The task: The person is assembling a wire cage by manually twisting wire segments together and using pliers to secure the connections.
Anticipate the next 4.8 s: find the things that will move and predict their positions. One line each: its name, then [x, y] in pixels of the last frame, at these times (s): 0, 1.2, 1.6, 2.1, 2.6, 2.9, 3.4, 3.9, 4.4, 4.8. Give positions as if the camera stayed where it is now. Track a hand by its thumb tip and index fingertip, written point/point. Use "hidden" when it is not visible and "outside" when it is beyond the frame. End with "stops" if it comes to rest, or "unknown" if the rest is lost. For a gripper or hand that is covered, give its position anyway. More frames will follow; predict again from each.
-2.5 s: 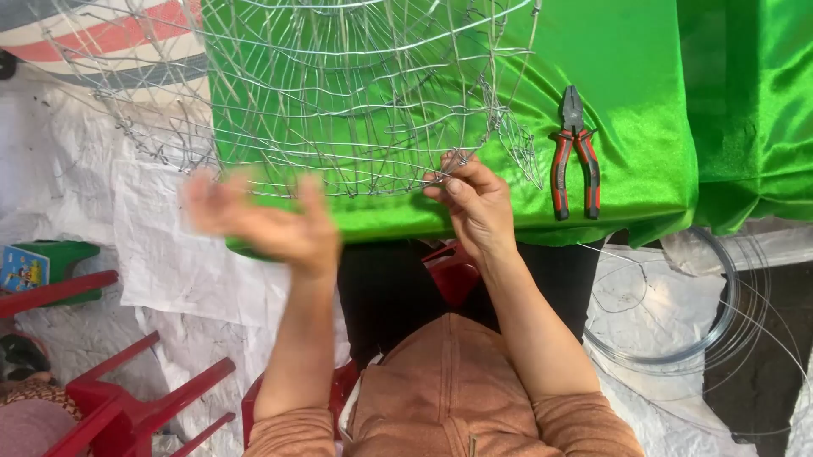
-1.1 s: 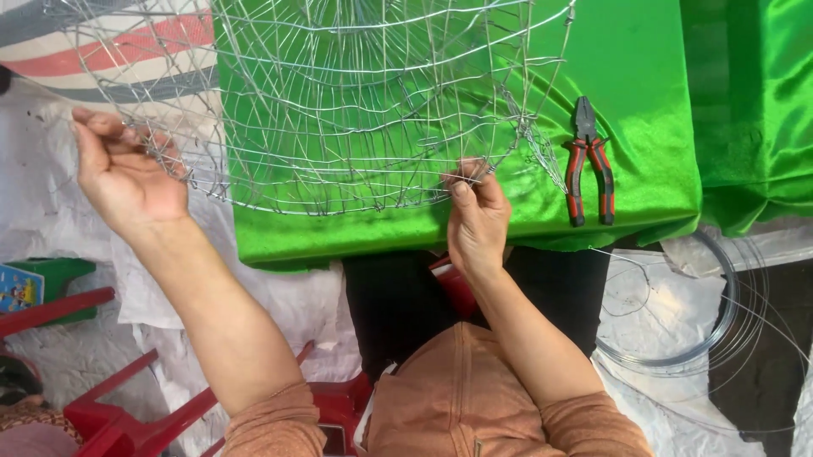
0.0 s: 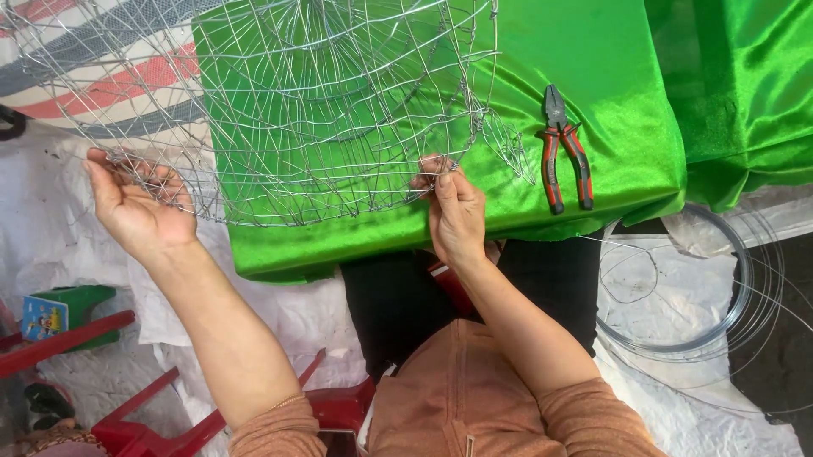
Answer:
silver wire mesh cage: [260, 91] [287, 96] [293, 98] [293, 97] [293, 93] [304, 90] [311, 86] [320, 87] [325, 95] [308, 103]
left hand: [87, 160]/[99, 152] [436, 204]/[387, 154] [446, 165]/[386, 149] [423, 186]/[405, 176] [431, 180]/[393, 198] [435, 179]/[396, 196] [438, 178]/[398, 195] [441, 175]/[405, 189] stops
right hand: [442, 176]/[425, 167] [437, 183]/[438, 179] [438, 184]/[439, 180] [438, 185]/[434, 184] [436, 185]/[431, 193] [432, 186]/[430, 187] [429, 187]/[429, 190] [436, 181]/[439, 179] [446, 175]/[446, 180] [446, 180]/[444, 185]

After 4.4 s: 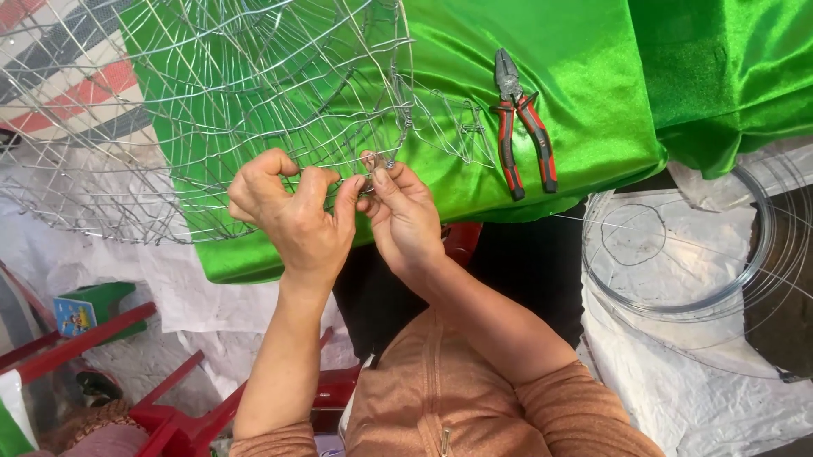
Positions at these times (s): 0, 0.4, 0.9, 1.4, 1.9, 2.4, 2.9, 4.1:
silver wire mesh cage: [203, 102] [190, 111] [197, 102] [199, 102] [209, 97] [207, 106] [199, 105] [173, 116]
left hand: [359, 176]/[328, 188] [358, 175]/[328, 192] [350, 170]/[323, 187] [363, 165]/[321, 186] [363, 159]/[323, 187] [364, 157]/[327, 185] outside outside
right hand: [377, 169]/[378, 174] [383, 171]/[383, 177] [366, 178]/[362, 182] [371, 173]/[363, 187] [373, 171]/[366, 185] [374, 171]/[368, 185] [376, 173]/[374, 175] [377, 165]/[376, 169]

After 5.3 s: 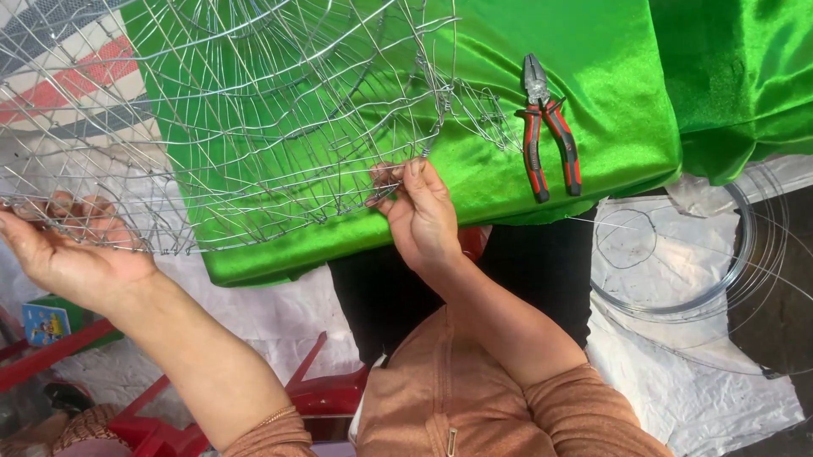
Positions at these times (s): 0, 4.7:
left hand: [4, 211]/[14, 196] outside

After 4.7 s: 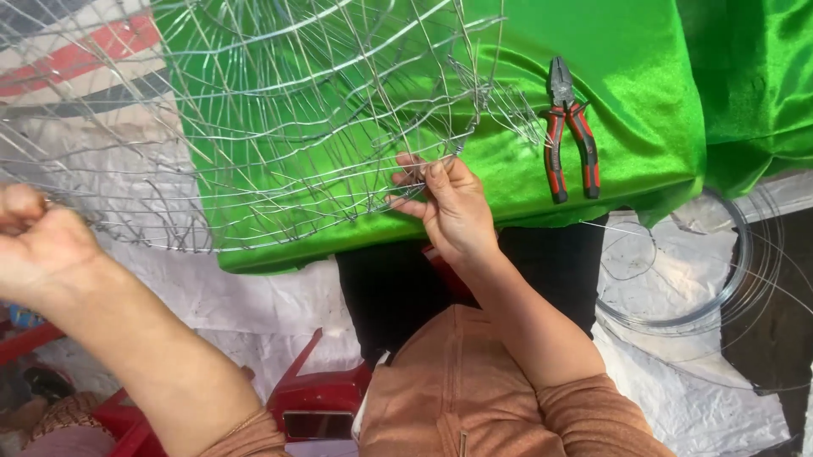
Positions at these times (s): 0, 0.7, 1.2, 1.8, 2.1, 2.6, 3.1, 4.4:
silver wire mesh cage: [241, 104] [240, 113] [231, 113] [231, 105] [235, 114] [250, 105] [253, 109] [254, 122]
left hand: outside outside outside [32, 218]/outside [410, 213]/[414, 184] [421, 178]/[433, 157] [425, 185]/[433, 165] [422, 206]/[427, 192]
right hand: [431, 163]/[423, 172] [433, 162]/[427, 171] [419, 166]/[416, 171] [428, 179]/[442, 151] [438, 170]/[477, 130] [443, 162]/[454, 145] [460, 157]/[449, 178] [460, 179]/[457, 167]

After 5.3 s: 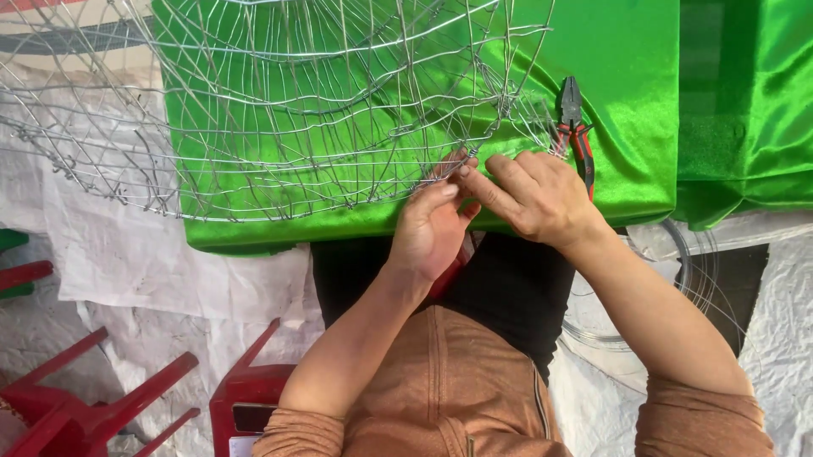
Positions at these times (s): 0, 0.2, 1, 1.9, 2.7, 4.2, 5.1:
silver wire mesh cage: [273, 89] [277, 89] [280, 95] [275, 88] [277, 83] [293, 70] [289, 71]
left hand: [456, 178]/[474, 164] [441, 170]/[462, 169] [440, 162]/[458, 157] [429, 155]/[449, 163] [406, 198]/[408, 168] [428, 107]/[429, 96] [416, 106]/[425, 135]
right hand: [488, 182]/[464, 165] [476, 182]/[464, 168] [458, 187]/[462, 168] [482, 172]/[479, 165] [449, 171]/[469, 136] [448, 157]/[455, 136] [445, 172]/[453, 164]

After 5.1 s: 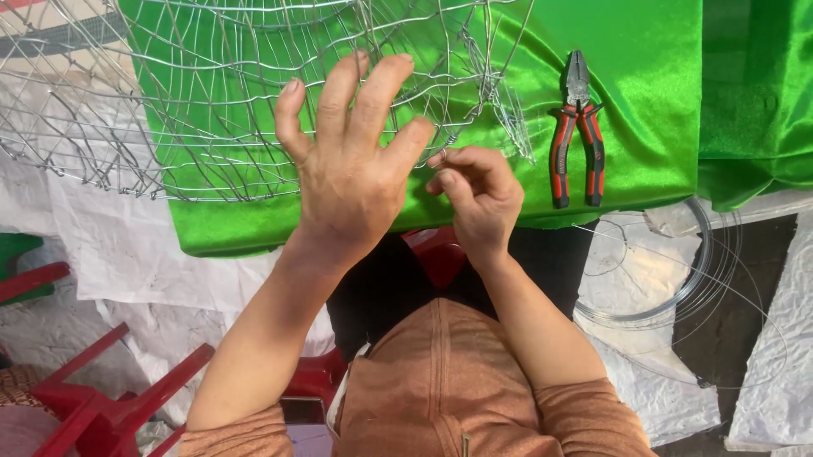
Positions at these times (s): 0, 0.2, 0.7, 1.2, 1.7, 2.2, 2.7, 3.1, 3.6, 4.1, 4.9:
silver wire mesh cage: [260, 74] [256, 78] [259, 75] [265, 78] [265, 79] [272, 81] [269, 77] [265, 79] [263, 89] [274, 94] [281, 94]
left hand: [403, 106]/[416, 137] [395, 104]/[416, 124] [378, 118]/[395, 155] [382, 118]/[405, 151] [381, 118]/[403, 147] [427, 144]/[404, 149] [392, 131]/[405, 144] [438, 219]/[420, 197] [425, 178]/[421, 180] [446, 162]/[434, 154] [442, 163]/[426, 159]
right hand: [443, 170]/[451, 161] [438, 165]/[440, 163] [440, 154]/[444, 166] [450, 140]/[460, 159] [456, 134]/[444, 177] [461, 145]/[431, 172] [453, 143]/[431, 155] [459, 158]/[457, 136] [476, 139]/[479, 112] [466, 146]/[474, 129] [456, 156]/[466, 133]

